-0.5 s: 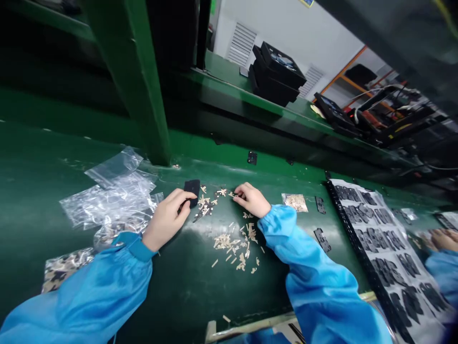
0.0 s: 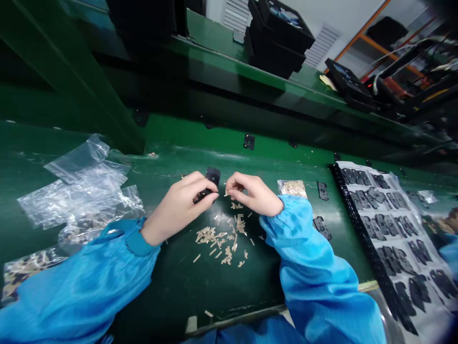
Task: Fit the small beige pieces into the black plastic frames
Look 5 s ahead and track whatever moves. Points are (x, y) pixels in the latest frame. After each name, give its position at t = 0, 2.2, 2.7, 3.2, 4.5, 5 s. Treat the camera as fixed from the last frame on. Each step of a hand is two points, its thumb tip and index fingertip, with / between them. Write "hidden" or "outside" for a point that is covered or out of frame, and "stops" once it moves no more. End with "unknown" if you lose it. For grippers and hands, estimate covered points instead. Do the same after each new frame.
black plastic frame: (210, 183) hidden hidden (268, 175) (266, 174) (264, 180)
small beige-backed piece: (226, 194) hidden hidden (272, 182) (273, 193) (267, 193)

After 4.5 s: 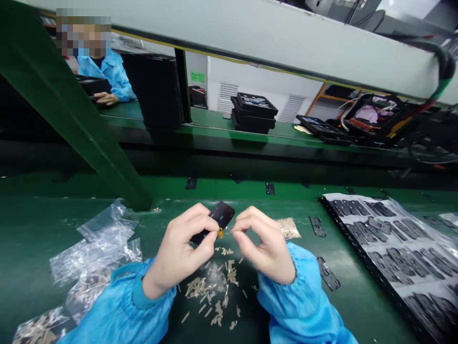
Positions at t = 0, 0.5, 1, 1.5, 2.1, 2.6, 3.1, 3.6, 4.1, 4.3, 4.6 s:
black plastic frame: (218, 219) (219, 223) (210, 213) (211, 216) (211, 218) (211, 218) (211, 216) (215, 215) (216, 216) (217, 216) (220, 216)
small beige-backed piece: (221, 232) (220, 233) (230, 221) (230, 222) (229, 224) (229, 223) (230, 226) (231, 231) hidden hidden hidden
left hand: (212, 226)/(216, 238) (215, 227)/(213, 242) (212, 227)/(212, 203) (214, 231)/(213, 205) (213, 232)/(213, 205) (214, 235)/(214, 206) (213, 233)/(212, 202) (215, 227)/(214, 202) (211, 229)/(207, 213) (216, 229)/(210, 211) (221, 227)/(215, 212)
right hand: (237, 232)/(233, 240) (231, 231)/(222, 235) (236, 221)/(236, 228) (232, 226)/(231, 233) (231, 224)/(234, 232) (230, 225)/(233, 233) (231, 227)/(235, 234) (232, 231)/(236, 239) (227, 237)/(234, 237) (228, 236)/(233, 240) (229, 233)/(233, 242)

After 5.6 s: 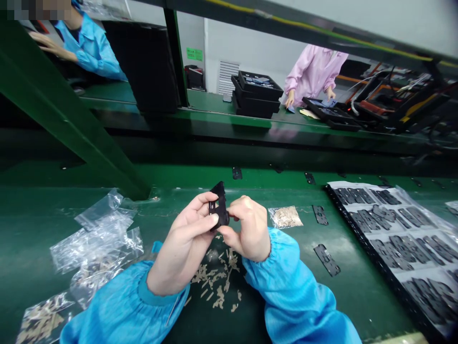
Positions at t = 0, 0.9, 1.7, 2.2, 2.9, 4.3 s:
black plastic frame: (219, 205) (215, 162) (221, 173) stops
black plastic frame: (276, 168) hidden (225, 186) (200, 226) (198, 223) (202, 199)
left hand: (219, 213)/(216, 197) (217, 167)/(215, 157) (221, 184)/(222, 178) (204, 200)/(206, 197) (193, 226)/(200, 215) (200, 211)/(203, 210)
right hand: (217, 228)/(224, 219) (274, 168)/(277, 165) (230, 191)/(230, 190) (206, 201)/(207, 204) (213, 208)/(210, 211) (200, 209)/(206, 208)

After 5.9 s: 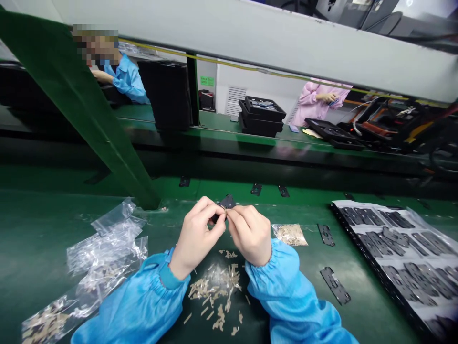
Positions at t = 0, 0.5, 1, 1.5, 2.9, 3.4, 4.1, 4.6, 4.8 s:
black plastic frame: (225, 204) (223, 204) (227, 209) (226, 210) (231, 224) (233, 197) (231, 204) stops
small beige-backed piece: (225, 212) (226, 212) (229, 217) (224, 217) (236, 223) (239, 219) stops
small beige strip: hidden hidden hidden hidden (227, 223) (234, 214) (233, 223) stops
left hand: (222, 215)/(226, 221) (218, 214)/(224, 219) (221, 221)/(226, 225) (216, 217)/(219, 225) (222, 222)/(222, 233) (228, 215)/(231, 223) (226, 225)/(232, 230) stops
right hand: (231, 217)/(225, 214) (240, 218)/(234, 220) (233, 221)/(229, 222) (244, 220)/(239, 228) (243, 219)/(238, 220) (245, 205)/(254, 192) (244, 215)/(247, 221) (244, 218)/(245, 225) (244, 218)/(245, 225)

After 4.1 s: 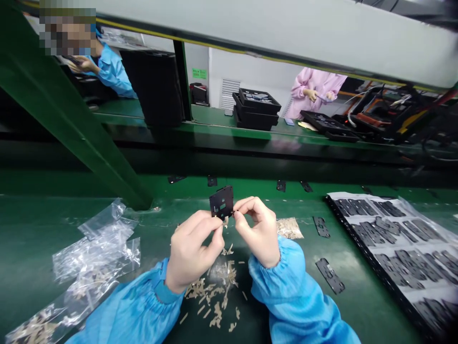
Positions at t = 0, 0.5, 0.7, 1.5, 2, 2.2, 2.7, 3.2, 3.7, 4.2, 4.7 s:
black plastic frame: (222, 203) (221, 203) (221, 203) (221, 205) (219, 203) (220, 203) (219, 207) (219, 206) (220, 209) (224, 212) (228, 210)
small beige-backed piece: (234, 212) (232, 214) (232, 215) (233, 218) (233, 218) (233, 219) (235, 224) (234, 225) hidden hidden hidden
small beige strip: (225, 222) (226, 222) (225, 221) (224, 223) (222, 222) (221, 222) (218, 224) (216, 223) (213, 227) (215, 227) (220, 223)
left hand: (218, 225)/(224, 229) (217, 226)/(223, 230) (217, 226)/(223, 230) (216, 227)/(223, 233) (214, 226)/(219, 233) (214, 226)/(219, 233) (212, 228)/(217, 236) (210, 226)/(213, 234) (210, 227)/(211, 235) (212, 228)/(212, 238) (219, 221)/(217, 231)
right hand: (237, 213)/(240, 219) (236, 216)/(238, 224) (236, 216)/(237, 224) (234, 216)/(238, 222) (236, 217)/(237, 221) (237, 217)/(238, 222) (239, 217)/(242, 224) (235, 220)/(240, 227) (235, 224)/(240, 231) (235, 227)/(237, 231) (238, 223)/(239, 230)

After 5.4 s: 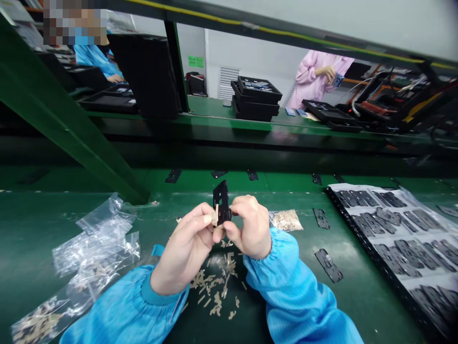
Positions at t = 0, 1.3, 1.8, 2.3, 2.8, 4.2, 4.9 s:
black plastic frame: (221, 203) (229, 182) (240, 183) (247, 184) (267, 184) stops
black plastic frame: (252, 175) (261, 175) (209, 177) (200, 174) (211, 180) (212, 184) (216, 187)
small beige strip: (216, 214) (195, 188) (211, 191) (200, 188) (213, 196) (210, 203) (213, 208)
left hand: (215, 213)/(212, 225) (193, 192)/(194, 196) (209, 192)/(210, 198) (201, 189)/(202, 196) (212, 201)/(214, 208) (203, 207)/(208, 213) (205, 211)/(209, 218)
right hand: (224, 223)/(226, 213) (256, 174)/(260, 171) (224, 177)/(219, 183) (242, 194)/(243, 189) (218, 202)/(215, 202) (230, 211)/(216, 211) (226, 210)/(220, 216)

